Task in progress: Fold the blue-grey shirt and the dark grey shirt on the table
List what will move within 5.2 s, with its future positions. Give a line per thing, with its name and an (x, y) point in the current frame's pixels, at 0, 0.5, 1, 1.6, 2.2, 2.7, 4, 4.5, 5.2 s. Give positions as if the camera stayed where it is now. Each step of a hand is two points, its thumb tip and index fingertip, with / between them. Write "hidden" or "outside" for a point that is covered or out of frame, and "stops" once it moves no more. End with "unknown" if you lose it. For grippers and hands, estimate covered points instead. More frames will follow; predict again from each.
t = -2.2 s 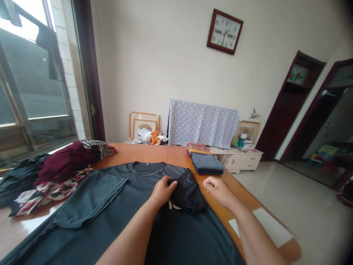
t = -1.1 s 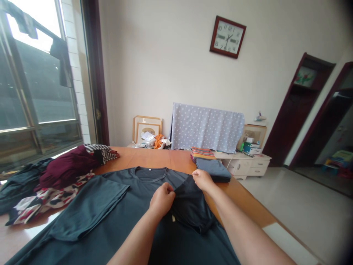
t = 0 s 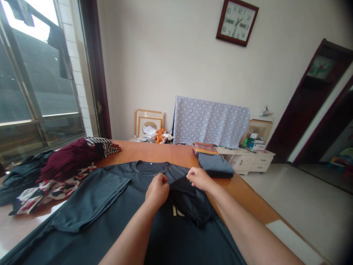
dark grey shirt: (135, 213) (133, 217) (133, 216) (135, 214) (135, 213) (134, 221) outside outside outside
left hand: (164, 186)/(166, 182) (165, 193)/(168, 187) (162, 192)/(167, 189) (170, 195)/(171, 194) (170, 188)/(168, 192) (173, 193)/(170, 194) outside outside outside
right hand: (188, 178)/(189, 179) (197, 225)/(198, 220) (203, 226)/(202, 226) (202, 217)/(205, 217) (205, 222)/(203, 217) (207, 223)/(204, 218) (232, 250)/(232, 260) (228, 253)/(230, 263) (227, 250)/(229, 261)

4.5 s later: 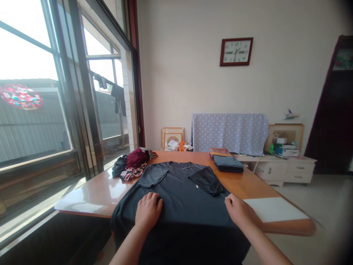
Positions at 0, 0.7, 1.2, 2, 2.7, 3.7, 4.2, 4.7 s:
dark grey shirt: (181, 206) (181, 205) (180, 206) (181, 208) (182, 211) (180, 192) (179, 188) (179, 188)
left hand: (161, 200)/(160, 198) (161, 200)/(161, 199) (162, 200)/(160, 198) (126, 206)/(122, 204) (131, 207)/(125, 202) (154, 170)/(154, 169) (154, 169)/(157, 161) unknown
right hand: (229, 199)/(230, 205) (228, 199)/(230, 205) (229, 199)/(230, 205) (251, 231)/(249, 234) (231, 216)/(229, 219) (211, 171)/(210, 171) (207, 170)/(203, 162) (205, 170)/(201, 163)

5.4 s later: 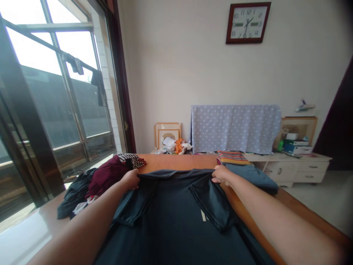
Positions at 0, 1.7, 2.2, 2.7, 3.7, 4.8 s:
dark grey shirt: (176, 225) outside outside outside outside outside
left hand: (141, 179)/(141, 177) outside outside outside outside outside/(105, 253)
right hand: (211, 176)/(212, 174) outside outside/(301, 263) outside outside outside

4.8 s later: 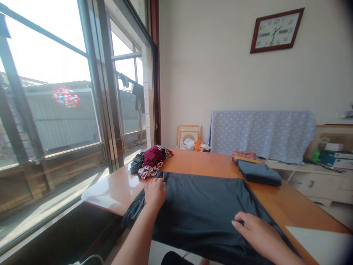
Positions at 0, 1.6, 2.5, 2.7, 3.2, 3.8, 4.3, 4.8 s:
dark grey shirt: (201, 213) (196, 199) (198, 194) (198, 197) (198, 199) (198, 189) (200, 192) (202, 195)
left hand: (165, 184)/(164, 183) (161, 172)/(162, 172) (162, 166)/(163, 166) (160, 165)/(161, 164) (164, 171)/(160, 171) (166, 163)/(163, 162) (174, 168)/(172, 168) (183, 189)/(181, 186)
right hand: (236, 223)/(238, 225) (231, 181)/(226, 172) (237, 177)/(235, 177) (234, 178)/(233, 175) (234, 180)/(233, 176) (233, 171)/(231, 170) (228, 181)/(227, 178) (239, 210)/(237, 201)

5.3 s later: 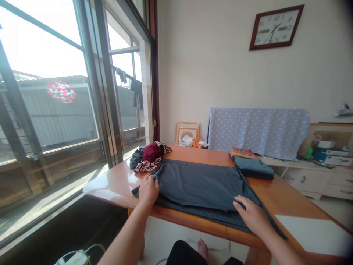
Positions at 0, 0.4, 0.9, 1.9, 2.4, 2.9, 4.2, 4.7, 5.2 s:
left hand: (157, 181)/(155, 178) (154, 179)/(152, 180) (163, 187)/(167, 181) (172, 193)/(175, 192) (171, 197)/(171, 201) (187, 198)/(181, 206) (150, 184)/(147, 186) (149, 178)/(150, 177) (147, 180)/(146, 181)
right hand: (236, 204)/(234, 199) (237, 203)/(235, 200) (244, 207)/(236, 198) (241, 209)/(235, 206) (240, 216)/(233, 214) (227, 215)/(222, 215) (215, 203)/(217, 207) stops

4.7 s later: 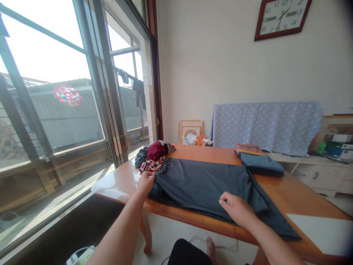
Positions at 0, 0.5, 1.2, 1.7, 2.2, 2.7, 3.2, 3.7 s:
dark grey shirt: (205, 188) (205, 188) (205, 189) (203, 189) (201, 186) (200, 185) (196, 185) (205, 180)
left hand: (154, 176)/(155, 176) (152, 179)/(151, 180) (149, 182)/(149, 182) (160, 186)/(161, 184) (163, 185)/(161, 184) (170, 183)/(168, 184) (209, 178)/(208, 178) (232, 169)/(234, 170)
right hand: (222, 201)/(223, 205) (222, 201)/(223, 205) (222, 202)/(224, 205) (222, 202)/(223, 205) (223, 203)/(223, 204) (252, 206)/(250, 210) (279, 212)/(272, 205) (275, 208)/(266, 201)

